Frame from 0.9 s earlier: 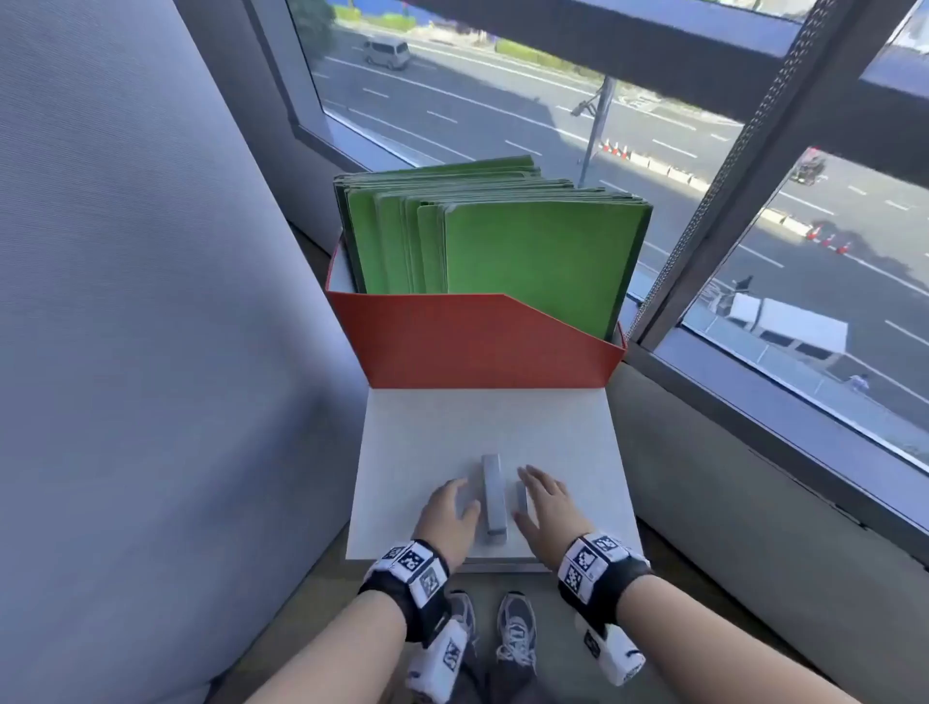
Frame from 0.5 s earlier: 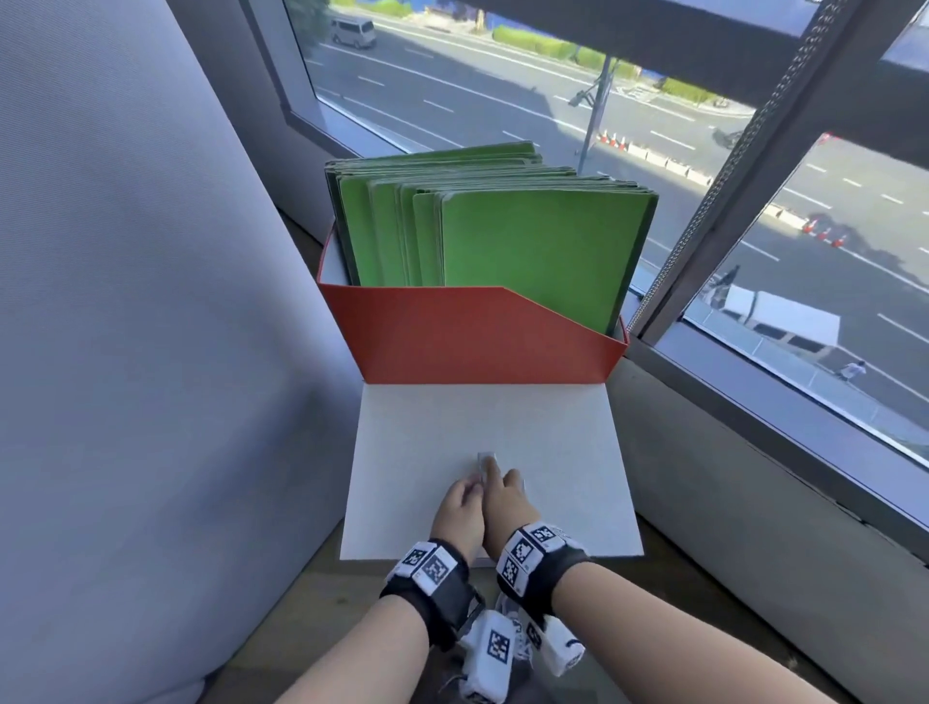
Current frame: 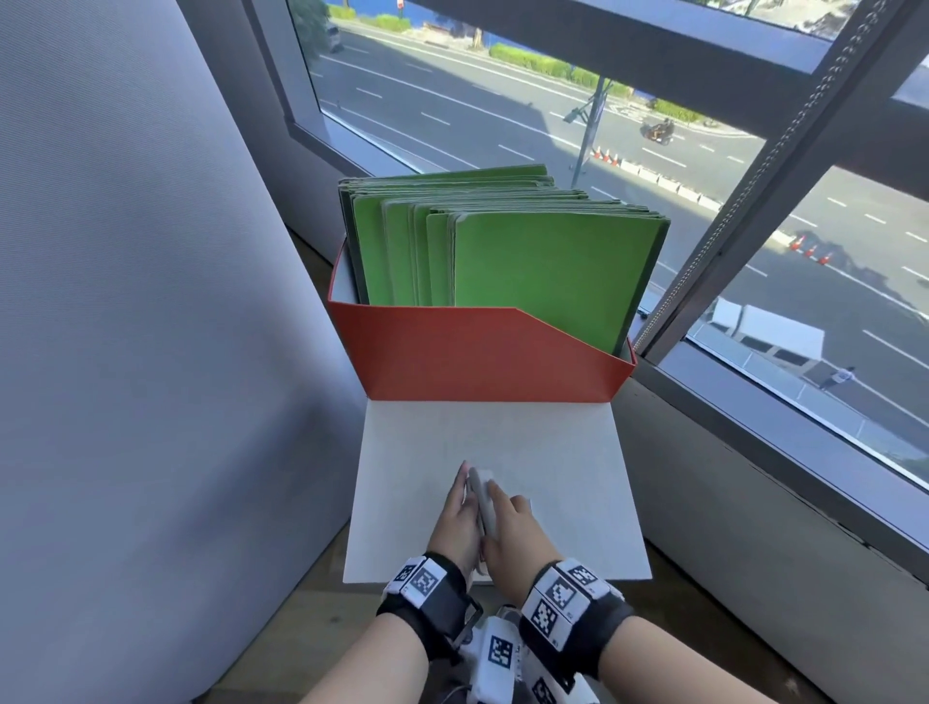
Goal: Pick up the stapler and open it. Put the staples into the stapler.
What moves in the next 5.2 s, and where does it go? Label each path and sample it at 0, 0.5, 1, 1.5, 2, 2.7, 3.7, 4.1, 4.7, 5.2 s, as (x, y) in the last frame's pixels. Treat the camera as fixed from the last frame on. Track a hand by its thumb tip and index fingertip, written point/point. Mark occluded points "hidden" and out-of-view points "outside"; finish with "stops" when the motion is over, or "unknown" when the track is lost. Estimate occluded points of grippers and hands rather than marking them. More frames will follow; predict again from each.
light grey stapler: (480, 502) (487, 505) (496, 496) (499, 491) (496, 501) (478, 486) (485, 479) stops
strip of staples: (527, 519) (527, 519) (527, 519) (527, 519) hidden hidden (491, 487) (492, 484) (489, 491) hidden
left hand: (472, 491)/(484, 468) (476, 480)/(480, 456) (482, 490)/(505, 481) (486, 489)/(511, 482) (494, 489)/(508, 480) (478, 479)/(484, 466) (487, 473)/(488, 455) (488, 469)/(489, 453) (485, 465)/(489, 452) (483, 462)/(490, 451)
right hand: (488, 532)/(487, 477) (504, 499)/(499, 471) (519, 414)/(522, 420) (492, 390)/(510, 410) (479, 400)/(486, 408) (530, 521)/(530, 508) (492, 482)/(499, 477) (496, 478)/(500, 472) (493, 491)/(493, 483) (497, 518)/(485, 502)

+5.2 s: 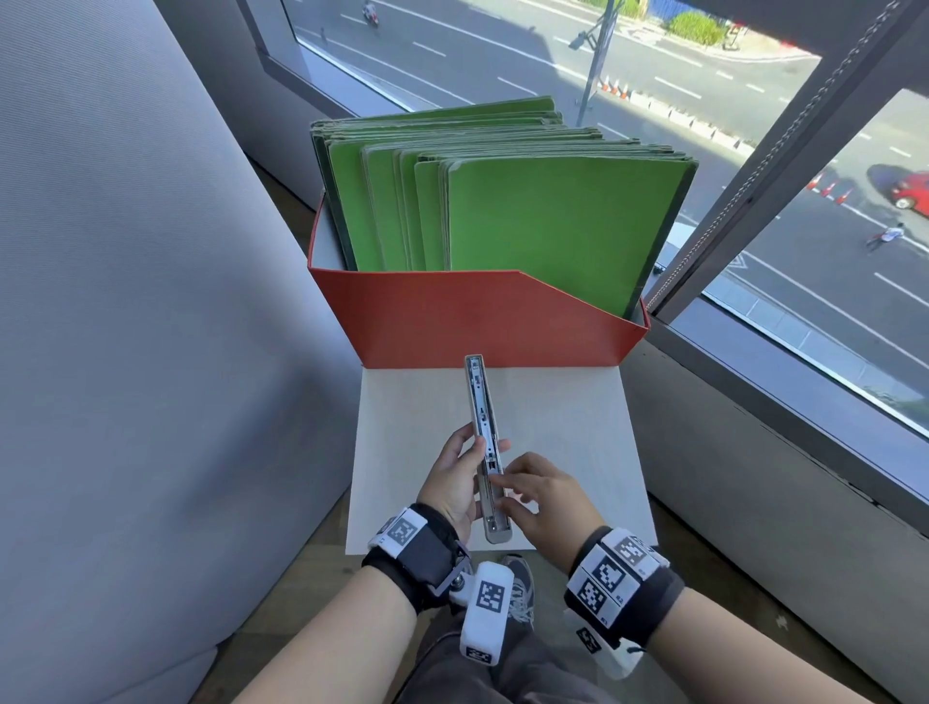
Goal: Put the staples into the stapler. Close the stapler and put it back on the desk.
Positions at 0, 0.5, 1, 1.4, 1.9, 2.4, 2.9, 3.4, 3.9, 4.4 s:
light grey stapler: (486, 449) (501, 461) (505, 460) (494, 465) (497, 470) (500, 463) (504, 470) (556, 426) (580, 398) (582, 399)
left hand: (485, 436)/(492, 424) (499, 449)/(509, 435) (490, 470)/(523, 466) (482, 452)/(510, 449) (480, 413)/(512, 438) (512, 438)/(515, 431) (516, 450)/(519, 442) (575, 432)/(556, 423) (598, 410)/(589, 407) (599, 414)/(580, 399)
right hand: (500, 494)/(488, 478) (507, 378)/(508, 371) (504, 367)/(498, 367) (503, 400)/(496, 382) (505, 499)/(495, 472) (508, 495)/(515, 484) (510, 505)/(509, 497) (561, 449)/(556, 439) (586, 428)/(583, 411) (584, 426)/(582, 416)

